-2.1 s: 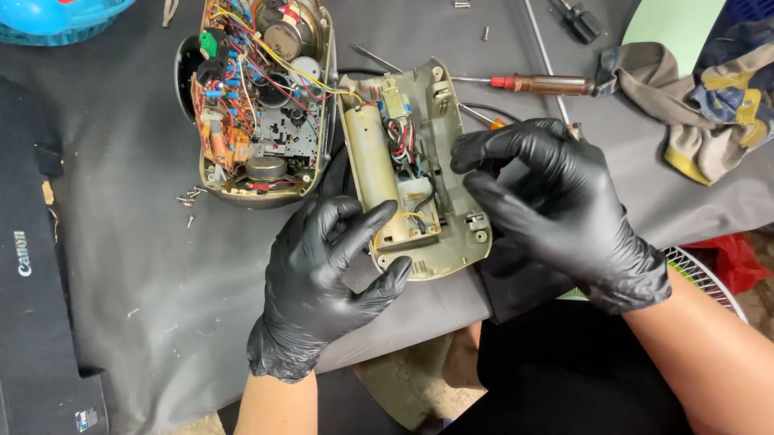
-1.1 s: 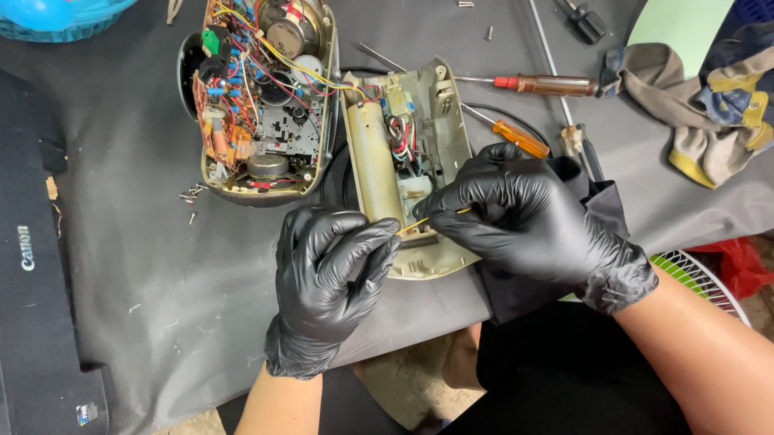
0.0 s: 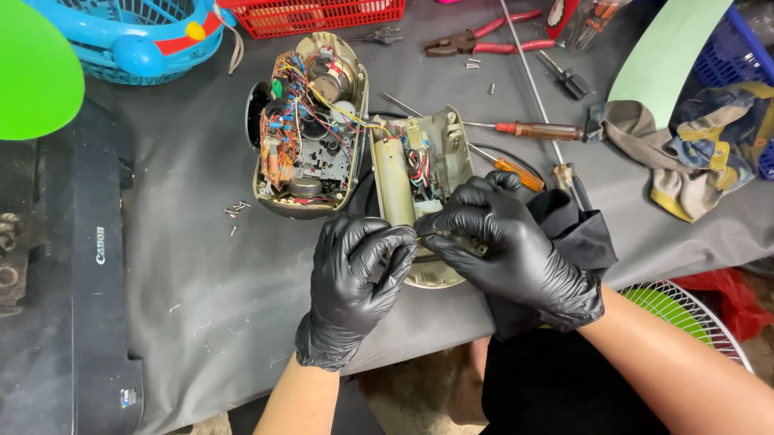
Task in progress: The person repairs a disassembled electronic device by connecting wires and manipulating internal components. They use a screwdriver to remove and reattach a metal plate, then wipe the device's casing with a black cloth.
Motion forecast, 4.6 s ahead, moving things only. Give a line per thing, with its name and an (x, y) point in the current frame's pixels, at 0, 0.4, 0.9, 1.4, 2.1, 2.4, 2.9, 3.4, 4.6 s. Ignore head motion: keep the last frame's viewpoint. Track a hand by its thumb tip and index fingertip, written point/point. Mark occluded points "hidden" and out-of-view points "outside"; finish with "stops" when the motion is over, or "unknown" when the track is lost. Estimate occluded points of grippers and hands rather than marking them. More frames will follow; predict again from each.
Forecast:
thin yellow wire: (421, 237) (413, 249) (431, 251) (411, 257) (407, 263) (410, 258) (416, 259) hidden (425, 263)
left hand: (408, 243)/(405, 235) (369, 238)/(373, 230) (385, 257)/(393, 239) (389, 271)/(393, 263) (397, 268)/(405, 254) (397, 267)/(403, 254) (403, 269)/(406, 256) (406, 272)/(400, 267) (406, 270)/(401, 269)
right hand: (425, 238)/(422, 227) (433, 245)/(431, 238) (449, 249)/(441, 236) (426, 253)/(422, 246) (410, 256)/(404, 254) (426, 262)/(417, 260) (432, 262)/(421, 256) (424, 263)/(414, 262) (424, 273)/(425, 262)

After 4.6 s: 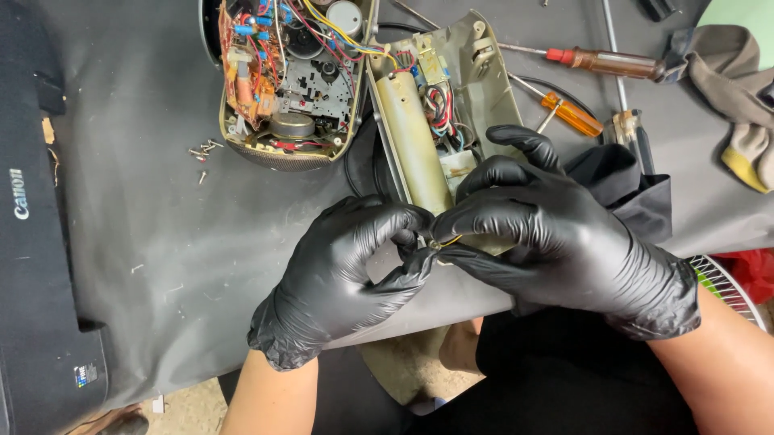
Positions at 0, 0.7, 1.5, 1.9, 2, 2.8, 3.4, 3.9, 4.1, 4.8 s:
thin yellow wire: (450, 242) (450, 246) (465, 243) (467, 240) (468, 239) (456, 242) (480, 232) (458, 244) (467, 235) (476, 220)
left hand: (424, 250)/(420, 250) (435, 247)/(434, 244) (428, 238)/(432, 241) (436, 244)/(430, 248) (435, 244)/(433, 244) (439, 247)/(438, 238) (444, 243)/(449, 231) (435, 247)/(440, 241) (433, 248)/(445, 234) (442, 249)/(443, 230)
right hand: (448, 255)/(454, 244) (472, 252)/(458, 236) (472, 252)/(457, 236) (463, 258)/(453, 240) (476, 252)/(466, 230) (472, 251)/(456, 237) (510, 208)/(507, 192) (471, 251)/(451, 233) (483, 232)/(466, 226) (512, 199)/(501, 184)

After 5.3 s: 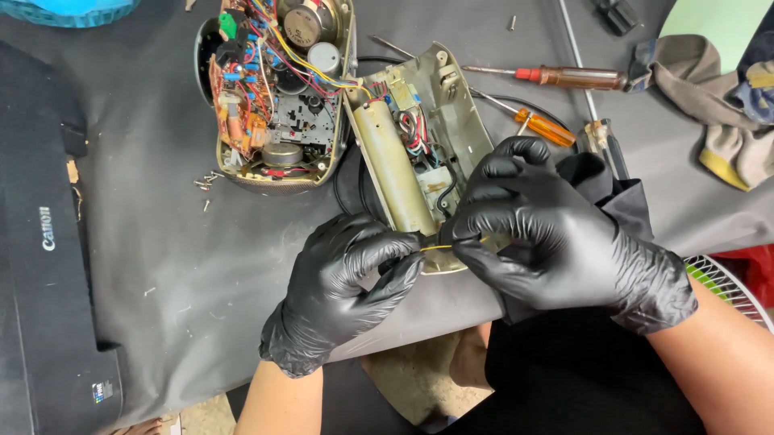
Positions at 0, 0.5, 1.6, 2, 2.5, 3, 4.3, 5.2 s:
radio front half with circuit board and speakers: (282, 92) (282, 92) (282, 92) (282, 92) (282, 92) (282, 92) (282, 92) (301, 111)
beige radio back cover with battery compartment: (423, 157) (423, 157) (423, 157) (423, 157) (425, 147) (460, 124) (452, 123) (453, 116)
thin yellow wire: (438, 247) (429, 253) (413, 243) (478, 203) (447, 174) (475, 150) (401, 221) (334, 157)
left hand: (416, 252)/(411, 244) (419, 257)/(414, 249) (392, 245)/(373, 238) (283, 198)/(97, 144) (303, 192)/(268, 188) (314, 195)/(271, 198) (302, 214)/(308, 210) (309, 217)/(302, 226)
right hand: (454, 245)/(459, 251) (450, 269)/(434, 249) (435, 239)/(440, 236) (470, 205)/(471, 209) (464, 164)/(462, 175) (498, 144)/(498, 150) (425, 216)/(428, 212) (348, 164)/(354, 167)

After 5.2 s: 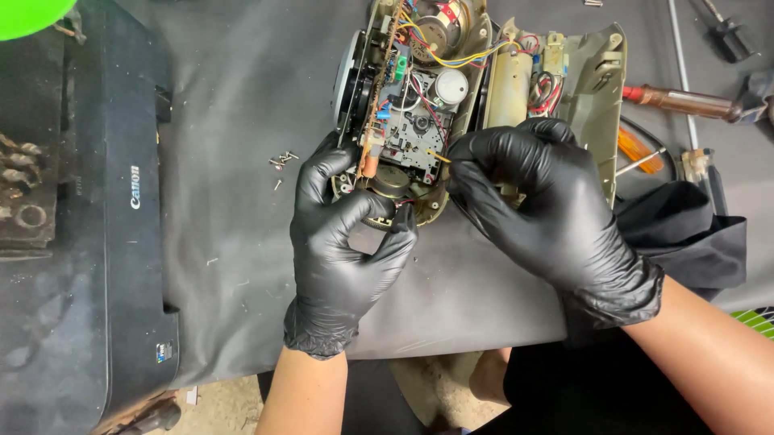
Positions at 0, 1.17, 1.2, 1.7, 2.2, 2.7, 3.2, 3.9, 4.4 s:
radio front half with circuit board and speakers: (411, 106) (418, 95) (418, 96) (420, 99) (410, 100) (419, 95) (418, 90) (399, 107) (403, 119)
thin yellow wire: (441, 158) (403, 146) (404, 147) (397, 157) (404, 149) hidden hidden hidden (572, 203)
left hand: (397, 214)/(390, 223) (399, 207)/(368, 148) (400, 206)/(368, 148) (419, 200)/(359, 142) (389, 207)/(343, 148) (395, 209)/(354, 146) (395, 210)/(349, 148) (410, 198)/(331, 137) (427, 196)/(339, 138)
right hand: (455, 167)/(460, 171) (431, 158)/(426, 159) (428, 158)/(425, 159) (420, 164)/(412, 162) (424, 158)/(405, 137) (420, 176)/(393, 146) (438, 151)/(395, 120) (578, 169)/(559, 150) (549, 115)/(599, 17)

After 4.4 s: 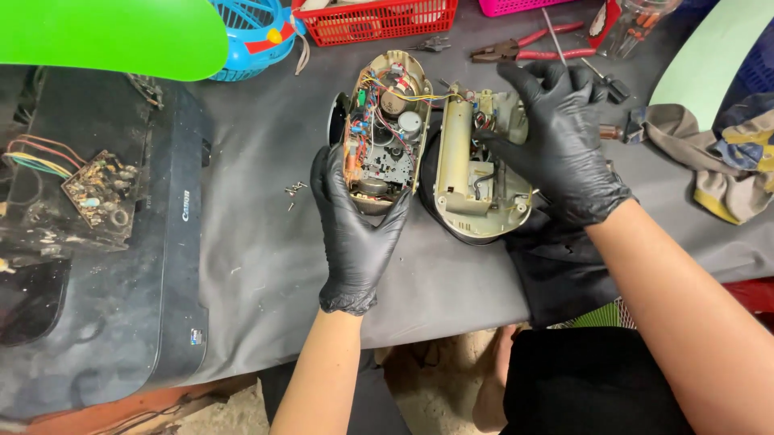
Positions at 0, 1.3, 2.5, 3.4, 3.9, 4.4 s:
radio front half with circuit board and speakers: (382, 135) (385, 133) (378, 137) (413, 153) (427, 165) (430, 170)
beige radio back cover with battery compartment: (486, 163) (486, 163) (486, 163) (550, 152) (557, 152) (557, 152)
left hand: (403, 190)/(341, 148) (351, 112)/(312, 79) (352, 122)/(344, 93) (382, 142)/(383, 110) (401, 157)/(404, 120) (412, 173)/(405, 125)
right hand: (484, 135)/(499, 71) (523, 92)/(522, 77) (532, 221)/(519, 177) (608, 189)/(600, 162) (625, 140)/(628, 147) (499, 108)/(485, 102)

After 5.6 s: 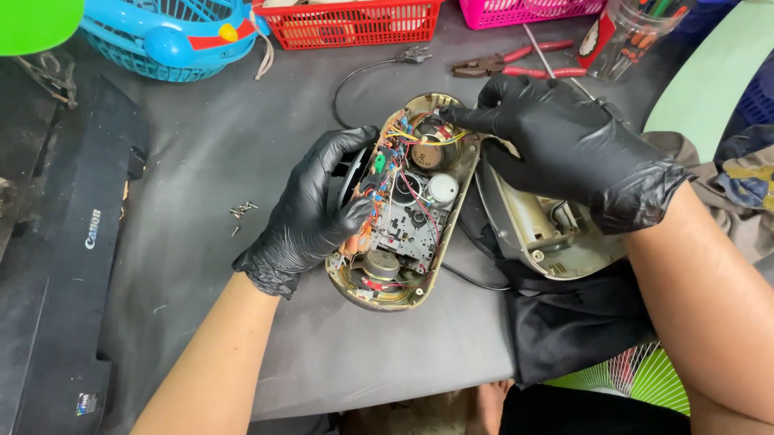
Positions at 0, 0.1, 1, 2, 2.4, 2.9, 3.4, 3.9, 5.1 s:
radio front half with circuit board and speakers: (404, 202) (405, 202) (398, 201) (388, 190) (388, 188) (388, 193) (394, 192) (387, 187) (379, 194)
left hand: (368, 199)/(369, 136) (368, 199)/(372, 138) (370, 174)/(370, 129) (341, 136)/(361, 114) (329, 133)/(368, 109) (337, 179)/(356, 136) (345, 173)/(363, 139) (339, 158)/(358, 126) (329, 164)/(358, 132)
right hand: (496, 150)/(440, 113) (493, 136)/(443, 111) (439, 204)/(425, 179) (346, 163)/(343, 153) (349, 160)/(348, 157) (352, 167)/(352, 167) (388, 140)/(376, 122) (384, 144)/(384, 154) (393, 145)/(360, 148)

